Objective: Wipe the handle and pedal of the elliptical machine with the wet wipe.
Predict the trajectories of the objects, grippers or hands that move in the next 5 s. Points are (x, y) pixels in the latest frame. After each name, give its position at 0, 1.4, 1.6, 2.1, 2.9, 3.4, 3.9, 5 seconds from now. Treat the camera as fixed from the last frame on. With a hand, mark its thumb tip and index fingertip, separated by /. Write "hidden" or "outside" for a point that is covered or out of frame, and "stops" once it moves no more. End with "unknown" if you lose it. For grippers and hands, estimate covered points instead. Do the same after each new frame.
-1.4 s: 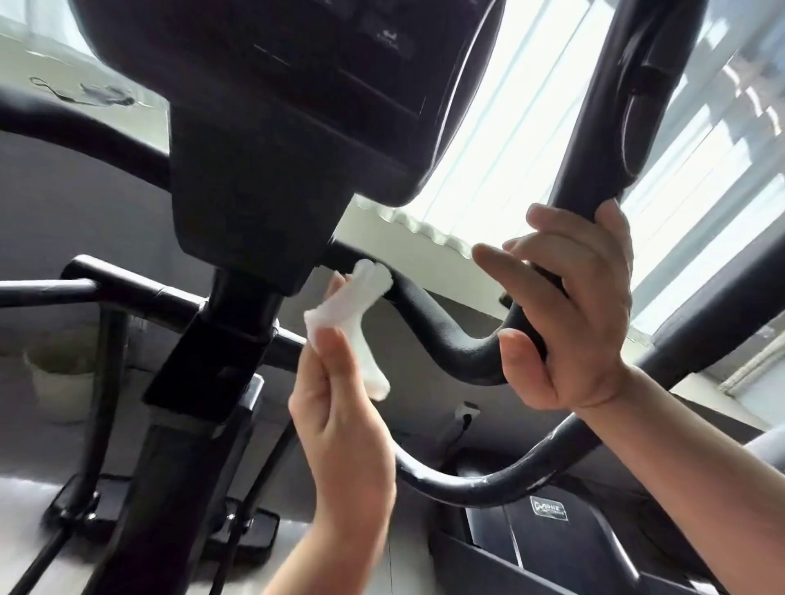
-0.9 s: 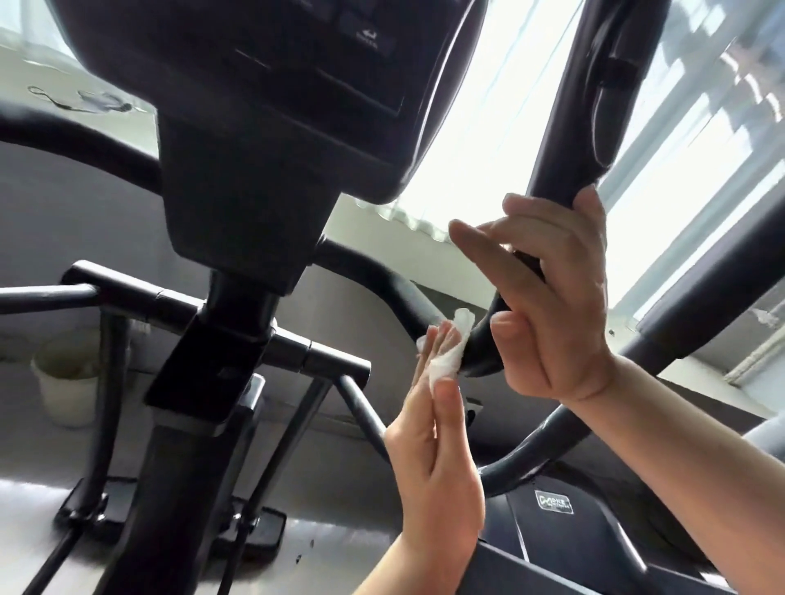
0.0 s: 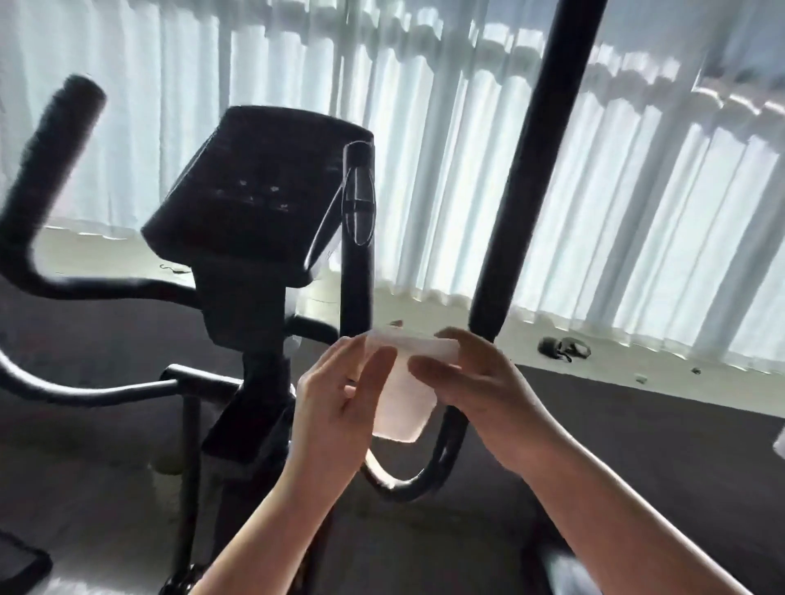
white wet wipe: (402, 380) (481, 279) (474, 319) (500, 281) (495, 315) outside outside outside
left hand: (390, 345)/(404, 333) (430, 259)/(425, 210) (428, 259)/(425, 214) (431, 259)/(429, 216) (426, 258)/(420, 218) (449, 148)/(428, 104) (446, 146)/(427, 101) (446, 144)/(443, 89)
right hand: (398, 373)/(414, 366) (479, 292)/(478, 303) (478, 335)/(468, 334) (486, 311)/(480, 279) (504, 333)/(495, 299) outside outside outside

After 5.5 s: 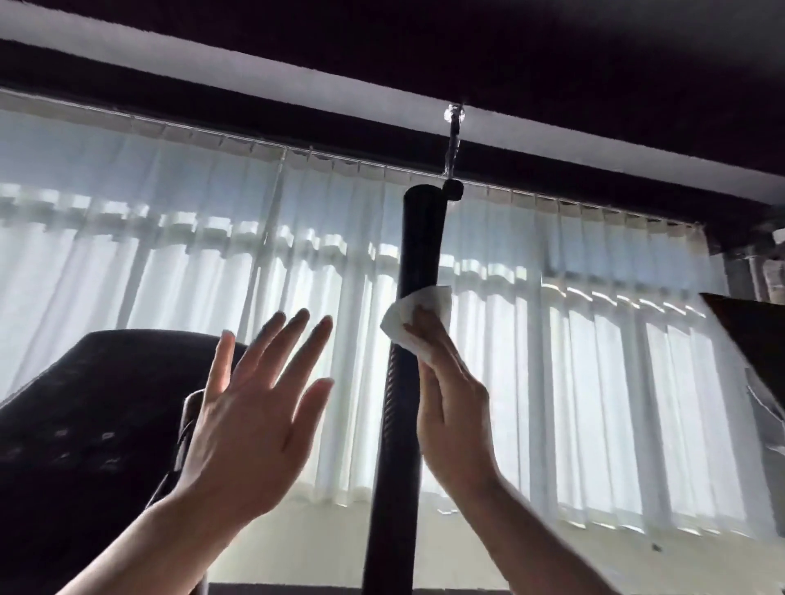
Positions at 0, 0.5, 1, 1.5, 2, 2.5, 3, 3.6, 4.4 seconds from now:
white wet wipe: (415, 319) (434, 182) (442, 359) (442, 339) outside outside outside outside (358, 559)
left hand: (326, 371)/(328, 317) (429, 388)/(426, 337) (422, 385)/(442, 330) (396, 494)/(394, 424) outside outside outside outside (370, 524)/(362, 522)
right hand: (425, 355)/(405, 325) (451, 189)/(430, 180) (443, 392)/(435, 348) (463, 351)/(450, 325) outside outside outside outside (344, 540)/(345, 563)

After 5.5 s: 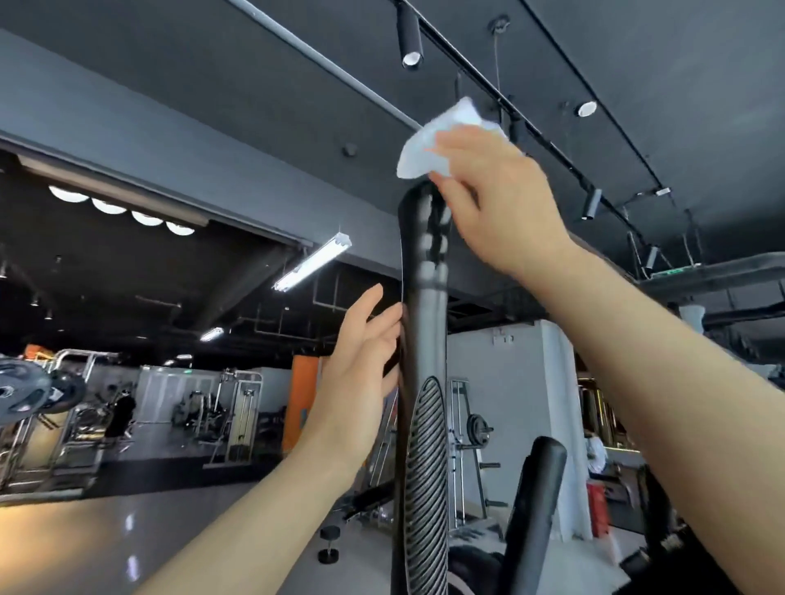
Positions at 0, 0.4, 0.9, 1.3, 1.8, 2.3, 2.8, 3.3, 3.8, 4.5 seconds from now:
white wet wipe: (439, 140) (416, 239) (429, 196) (426, 370) outside outside (476, 428) (498, 201) (448, 267) (408, 272)
left hand: (390, 326)/(391, 274) (360, 319)/(371, 286) (353, 339)/(379, 318) (358, 395)/(376, 366) (368, 537)/(391, 518) (434, 480)/(450, 481) (436, 370)/(428, 365) (502, 291)/(470, 296) (452, 261)/(437, 290) (418, 365)/(410, 358)
right hand: (441, 173)/(430, 179) (426, 281)/(412, 267) (446, 219)/(450, 233) (430, 403)/(413, 369) outside outside (475, 465)/(466, 420) (508, 208)/(472, 225) (452, 304)/(445, 266) (432, 300)/(408, 268)

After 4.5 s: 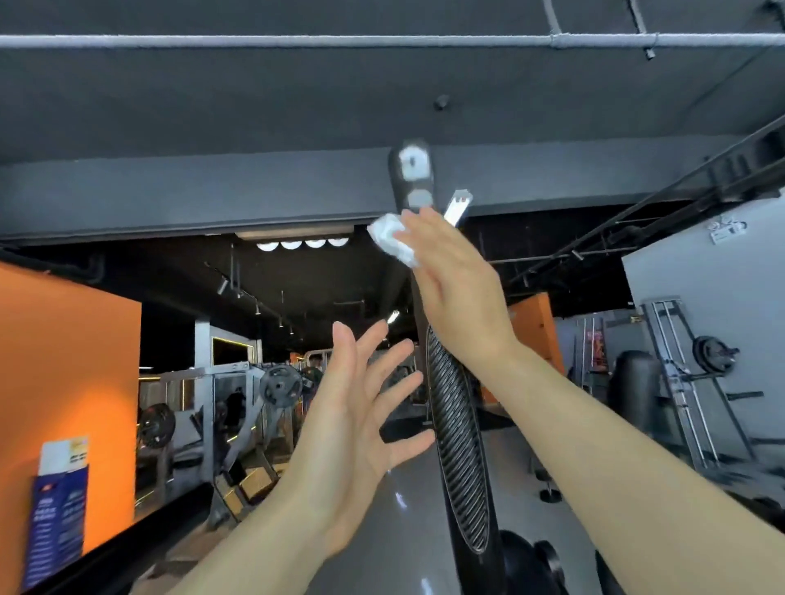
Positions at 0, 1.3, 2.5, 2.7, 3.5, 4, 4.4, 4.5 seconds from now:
white wet wipe: (394, 238) (591, 568) (589, 473) (611, 547) (665, 376) (625, 493) outside outside
left hand: (340, 324)/(392, 314) (483, 540)/(477, 478) (518, 461)/(510, 443) (515, 459)/(508, 442) (518, 462)/(517, 454) stops
right hand: (419, 255)/(400, 233) outside/(565, 553) (629, 530)/(586, 504) outside/(611, 594) (658, 393)/(665, 352) (644, 564)/(617, 489) outside outside

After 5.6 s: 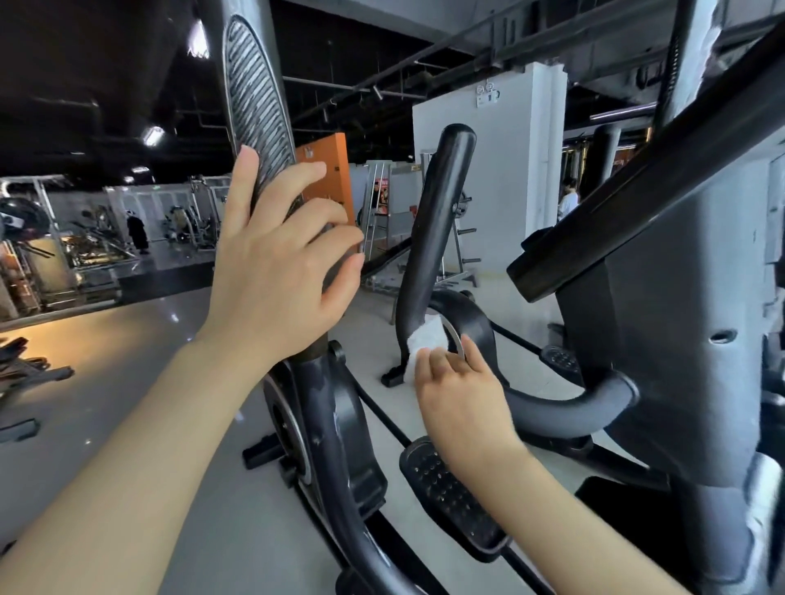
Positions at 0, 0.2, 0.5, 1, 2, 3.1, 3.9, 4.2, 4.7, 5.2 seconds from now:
white wet wipe: (426, 343) (493, 383) (422, 364) (557, 422) (590, 382) (413, 358) (574, 415) (635, 403) (697, 472) (629, 404)
left hand: (349, 237)/(342, 234) (365, 238)/(357, 236) (374, 285)/(358, 279) (485, 420)/(472, 367) (479, 415)/(474, 372) (428, 457)/(432, 434) (511, 435)/(487, 379) (521, 438)/(490, 379) (515, 433)/(502, 378) (518, 440)/(502, 378)
right hand: (459, 402)/(457, 380) (523, 380)/(476, 360) (473, 428)/(439, 393) (618, 428)/(568, 416) (635, 393)/(599, 363) (446, 389)/(420, 382) (625, 443)/(584, 423) (652, 454)/(624, 420) (728, 458)/(702, 443) (592, 403)/(595, 374)

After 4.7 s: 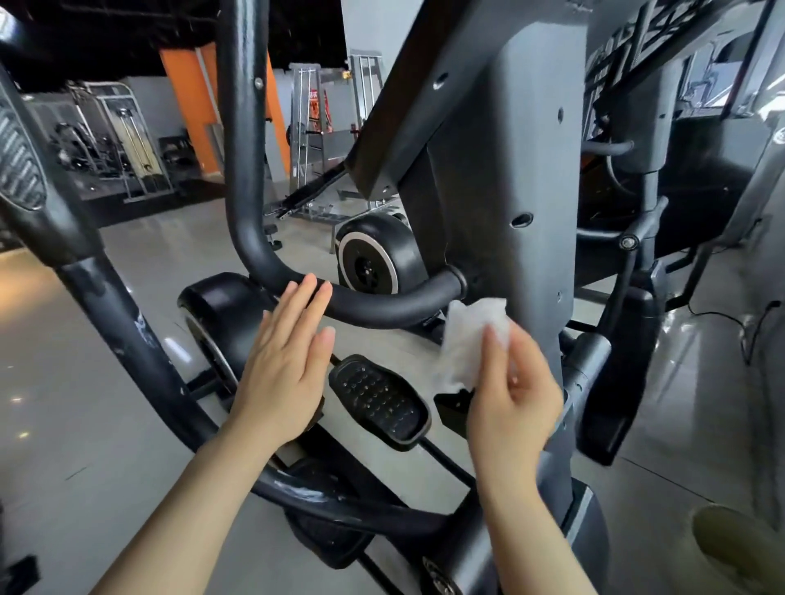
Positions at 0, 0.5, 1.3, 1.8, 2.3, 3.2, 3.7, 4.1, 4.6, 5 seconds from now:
white wet wipe: (471, 342) (445, 293) (341, 342) (421, 291) (412, 445) outside outside outside (741, 351) (650, 326)
left hand: (328, 326)/(326, 277) (327, 332)/(325, 277) (308, 324)/(332, 283) (307, 328)/(327, 281) (414, 465)/(388, 409) (697, 579)/(689, 542) outside outside (738, 341)/(724, 334) (616, 330)/(636, 317)
right hand: (497, 327)/(477, 316) (414, 294)/(419, 268) (342, 346)/(330, 316) (405, 300)/(390, 278) (411, 435)/(389, 443) (768, 562)/outside outside outside (747, 342)/(721, 334) (655, 303)/(638, 311)

